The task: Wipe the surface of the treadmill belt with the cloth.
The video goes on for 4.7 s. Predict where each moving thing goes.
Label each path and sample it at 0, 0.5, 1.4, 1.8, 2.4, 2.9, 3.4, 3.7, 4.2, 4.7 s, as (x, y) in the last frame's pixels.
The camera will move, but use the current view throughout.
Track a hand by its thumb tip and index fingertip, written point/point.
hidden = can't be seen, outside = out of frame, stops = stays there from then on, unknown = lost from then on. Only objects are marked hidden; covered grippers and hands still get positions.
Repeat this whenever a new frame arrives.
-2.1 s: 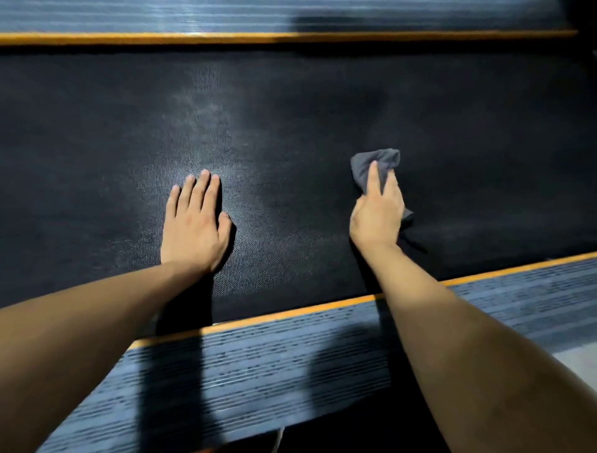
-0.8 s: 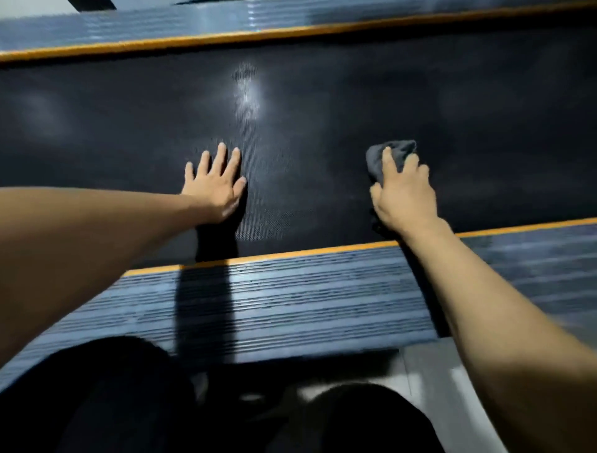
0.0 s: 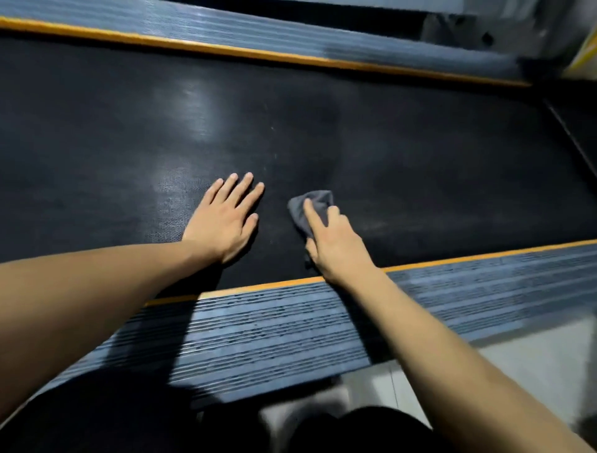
gray cleaning cloth: (310, 210) (325, 195) (215, 65) (301, 76) (297, 93) (249, 107) (178, 124) (301, 129) (268, 142) (194, 170)
left hand: (253, 212)/(256, 184) (250, 211)/(250, 185) (205, 142)/(199, 119) (203, 139)/(197, 114) (194, 136)/(172, 111) (181, 157)/(167, 135) (165, 199)/(154, 167) (165, 196)/(154, 165) (163, 195)/(152, 165) (158, 203)/(143, 177)
right hand: (310, 238)/(311, 200) (313, 221)/(324, 188) (216, 84)/(217, 68) (299, 95)/(305, 77) (295, 114)/(301, 92) (257, 133)/(254, 106) (193, 152)/(180, 122) (299, 152)/(308, 127) (272, 171)/(272, 139) (211, 205)/(202, 169)

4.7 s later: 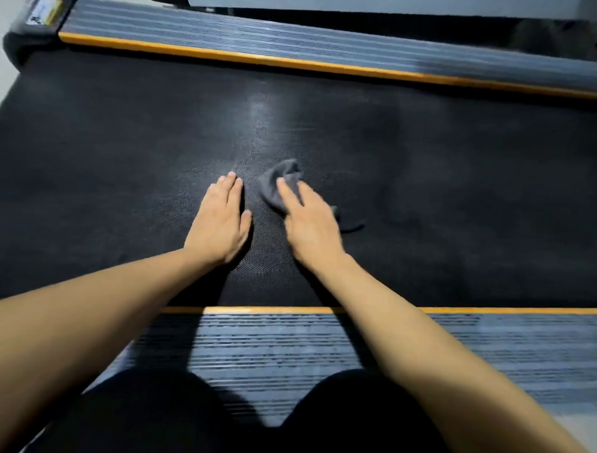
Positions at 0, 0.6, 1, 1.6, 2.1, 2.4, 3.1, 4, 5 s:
gray cleaning cloth: (282, 184) (266, 214) (394, 223) (394, 240) (247, 239) (246, 209) (237, 69) (174, 95) (288, 118)
left hand: (247, 213)/(235, 187) (238, 279)/(226, 216) (238, 284)/(219, 217) (236, 280)/(218, 216) (237, 280)/(220, 217) (200, 207)/(203, 192) (159, 140)/(153, 118) (151, 137)/(128, 112) (125, 196)/(123, 167)
right hand: (293, 219)/(289, 183) (267, 239)/(270, 213) (389, 238)/(400, 218) (381, 267)/(404, 233) (258, 271)/(249, 242) (256, 242)/(248, 212) (230, 85)/(236, 71) (189, 119)/(184, 90) (280, 140)/(289, 117)

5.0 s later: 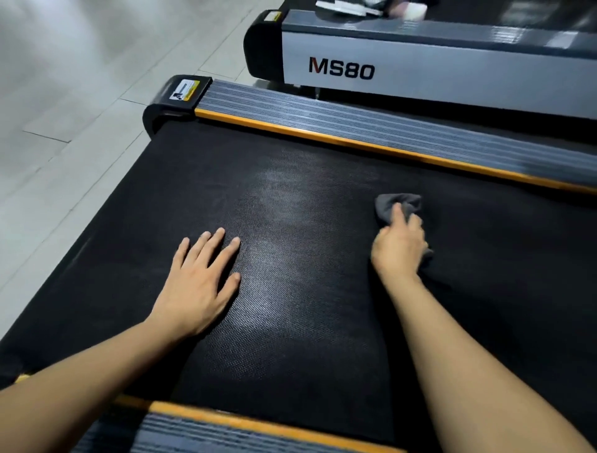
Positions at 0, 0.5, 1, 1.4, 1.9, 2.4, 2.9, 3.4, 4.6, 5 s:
gray cleaning cloth: (397, 209) (385, 219) (309, 232) (292, 252) (368, 269) (399, 304) (271, 310) (290, 321) (241, 231) (266, 150)
left hand: (237, 274)/(235, 240) (237, 274)/(234, 241) (235, 274)/(234, 240) (233, 270)/(232, 239) (229, 270)/(231, 240) (222, 270)/(230, 240) (218, 275)/(228, 243) (167, 318)/(167, 281) (166, 312)/(177, 273) (185, 228)/(188, 197)
right hand: (386, 229)/(397, 207) (381, 244)/(388, 217) (317, 261)/(320, 227) (295, 284)/(302, 252) (369, 299)/(369, 268) (394, 328)/(398, 297) (269, 342)/(276, 300) (279, 351)/(293, 313) (251, 254)/(247, 225) (266, 166)/(269, 145)

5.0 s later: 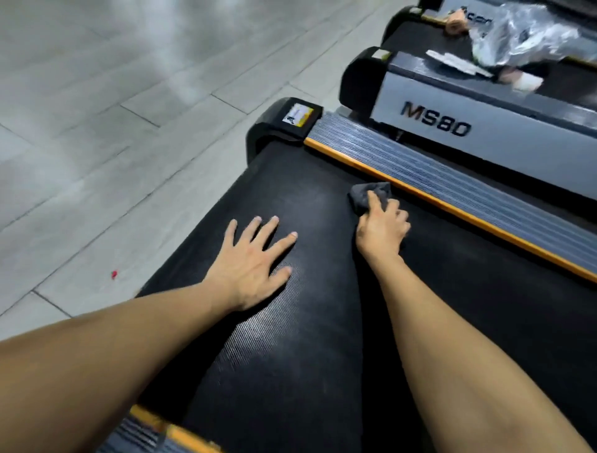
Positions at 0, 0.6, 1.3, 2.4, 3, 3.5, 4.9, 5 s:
gray cleaning cloth: (369, 197) (288, 149) (294, 171) (239, 190) (320, 233) (241, 207) (222, 406) (216, 400)
left hand: (290, 267)/(294, 232) (288, 266)/(293, 230) (286, 264)/(291, 228) (276, 278)/(271, 253) (212, 343)/(216, 305) (188, 383)/(205, 307) (140, 361)/(165, 293) (116, 335)/(154, 289)
right hand: (366, 214)/(373, 193) (301, 166)/(292, 149) (312, 191)/(298, 171) (259, 207)/(243, 189) (324, 262)/(317, 235) (253, 234)/(244, 208) (252, 436)/(219, 410) (245, 429)/(211, 408)

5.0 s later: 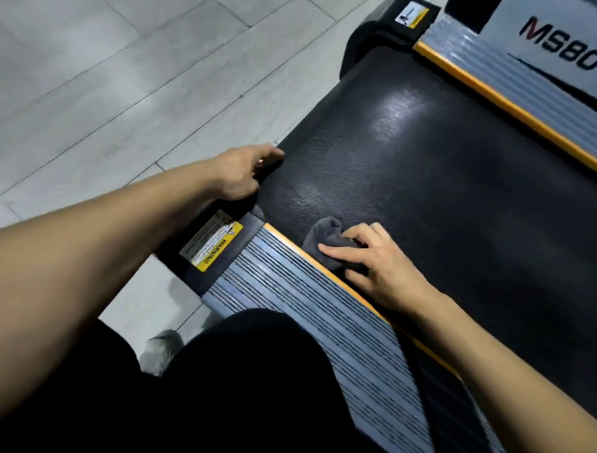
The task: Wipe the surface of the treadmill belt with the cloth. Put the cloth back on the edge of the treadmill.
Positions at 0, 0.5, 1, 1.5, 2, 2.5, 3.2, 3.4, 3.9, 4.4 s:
gray cleaning cloth: (327, 243) (291, 208) (337, 191) (234, 167) (250, 153) (299, 102) (322, 92) (385, 61) (342, 129) (302, 210)
left hand: (254, 186)/(279, 159) (234, 164)/(264, 156) (289, 214)/(289, 203) (304, 224)/(294, 197) (301, 210)/(295, 206) (325, 174)/(323, 154) (332, 173)/(331, 147) (331, 174)/(332, 147) (322, 171)/(315, 155) (290, 167)/(294, 151)
right hand: (346, 267)/(325, 246) (312, 234)/(292, 212) (344, 213)/(340, 184) (246, 169)/(231, 163) (262, 160)/(249, 154) (311, 108)/(301, 104) (336, 108)/(324, 93) (393, 76)/(387, 57) (360, 150)/(346, 128) (309, 230)/(293, 207)

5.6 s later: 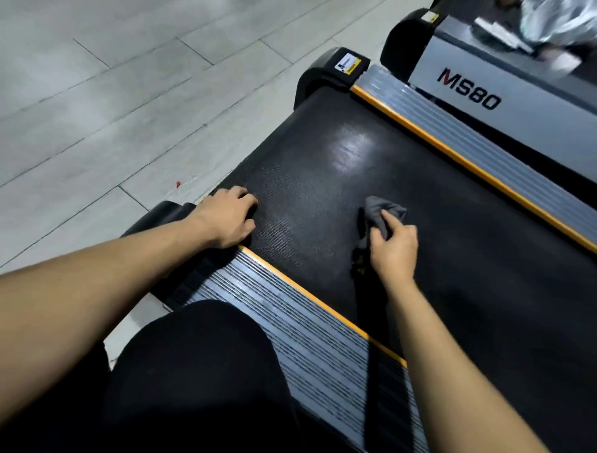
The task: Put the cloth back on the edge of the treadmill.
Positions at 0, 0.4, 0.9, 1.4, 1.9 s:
gray cleaning cloth: (381, 219) (272, 198) (204, 157) (214, 227) (241, 283)
left hand: (253, 220)/(254, 200) (288, 173)/(286, 186) (214, 114)/(221, 126) (210, 232)/(215, 225) (205, 303)/(229, 255)
right hand: (374, 228)/(383, 210) (270, 211)/(280, 183) (215, 141)/(221, 134) (243, 203)/(243, 201) (265, 278)/(305, 265)

